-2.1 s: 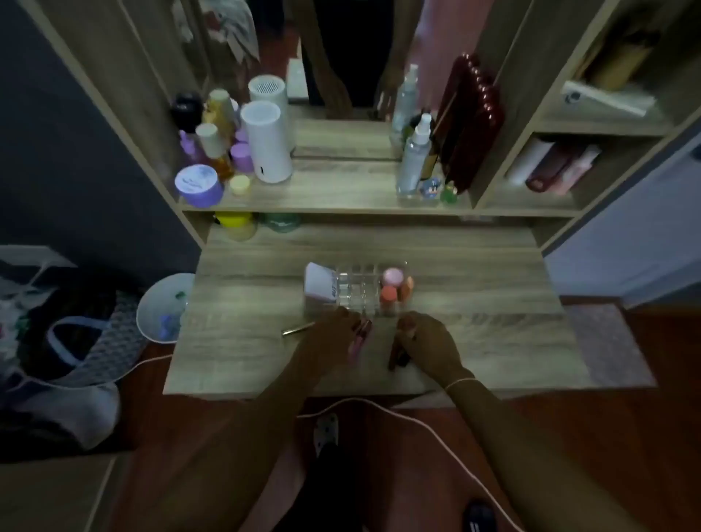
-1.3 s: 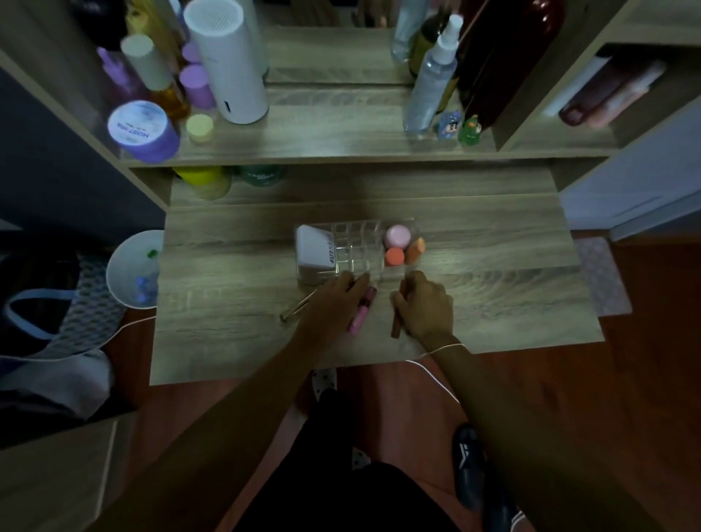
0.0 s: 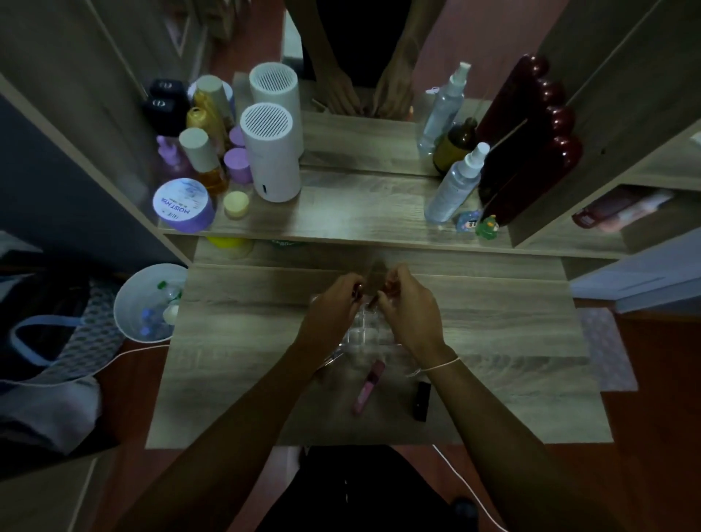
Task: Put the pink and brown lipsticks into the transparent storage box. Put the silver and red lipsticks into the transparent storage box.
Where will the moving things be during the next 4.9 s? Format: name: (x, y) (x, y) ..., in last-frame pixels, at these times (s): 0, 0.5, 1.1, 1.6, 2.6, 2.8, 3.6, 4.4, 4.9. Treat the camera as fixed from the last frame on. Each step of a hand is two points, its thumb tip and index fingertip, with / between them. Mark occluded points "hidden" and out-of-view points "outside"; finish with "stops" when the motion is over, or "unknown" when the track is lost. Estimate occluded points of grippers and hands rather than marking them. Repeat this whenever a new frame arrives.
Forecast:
silver lipstick: (332, 358) (332, 358) (332, 358) (332, 358) (331, 366) (329, 376) (345, 352) (361, 309) (359, 317)
pink-red lipstick with dark red cap: (368, 387) (368, 387) (368, 387) (368, 387) (377, 378) (376, 383) (380, 367) (404, 288) (396, 295)
left hand: (363, 299)/(363, 285) (355, 305)/(358, 292) (356, 312)/(354, 287) (351, 319)/(340, 301) (316, 393)/(319, 377) (325, 390)/(325, 374) (352, 364)/(354, 336) (368, 311)/(366, 303) (364, 318)/(360, 311)
right hand: (379, 294)/(385, 284) (370, 303)/(373, 292) (371, 305)/(373, 291) (375, 308)/(384, 277) (367, 397)/(387, 358) (366, 406)/(374, 376) (377, 369)/(382, 352) (391, 299)/(397, 285) (387, 307)/(389, 294)

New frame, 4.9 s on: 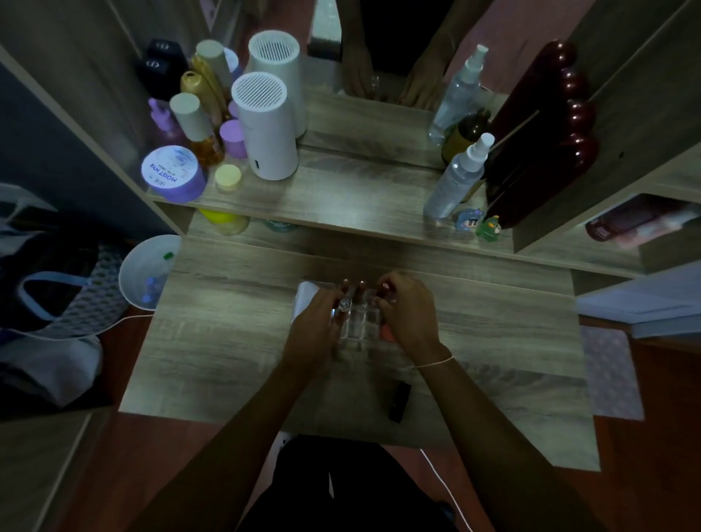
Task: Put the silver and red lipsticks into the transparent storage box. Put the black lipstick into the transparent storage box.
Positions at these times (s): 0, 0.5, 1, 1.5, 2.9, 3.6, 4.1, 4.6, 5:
black lipstick: (399, 401) (399, 401) (399, 401) (399, 401) (393, 382) (371, 329) (362, 312) (362, 311) (361, 307)
left hand: (348, 310)/(345, 302) (344, 311)/(342, 302) (342, 318)/(336, 303) (349, 376)/(354, 357) (352, 399)/(358, 370) (336, 380)/(332, 343) stops
right hand: (374, 302)/(377, 288) (374, 303)/(376, 289) (376, 304)/(376, 294) (395, 308)/(404, 291) (379, 383)/(394, 362) (359, 339)/(367, 328) (359, 328)/(361, 311) stops

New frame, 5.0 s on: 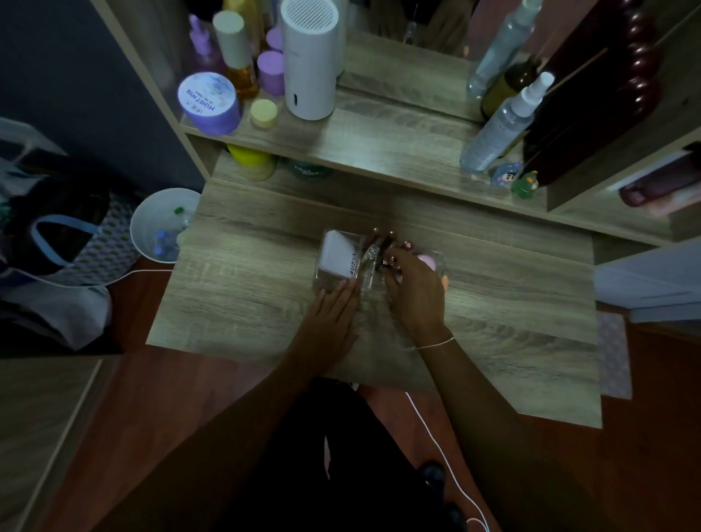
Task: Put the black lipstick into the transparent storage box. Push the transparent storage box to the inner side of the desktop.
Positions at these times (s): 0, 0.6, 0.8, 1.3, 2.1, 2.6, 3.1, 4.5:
left hand: (358, 331)/(354, 294) (359, 329)/(354, 294) (358, 333)/(355, 294) (348, 331)/(345, 297) (312, 316)/(296, 291) (323, 291)/(316, 263) (335, 296)/(325, 260) (421, 295)/(409, 261)
right hand: (389, 272)/(386, 258) (387, 267)/(390, 260) (411, 252)/(414, 249) (414, 301)/(453, 275) (402, 334)/(435, 317) (417, 307)/(443, 290) (429, 305)/(451, 291) (511, 306)/(527, 294)

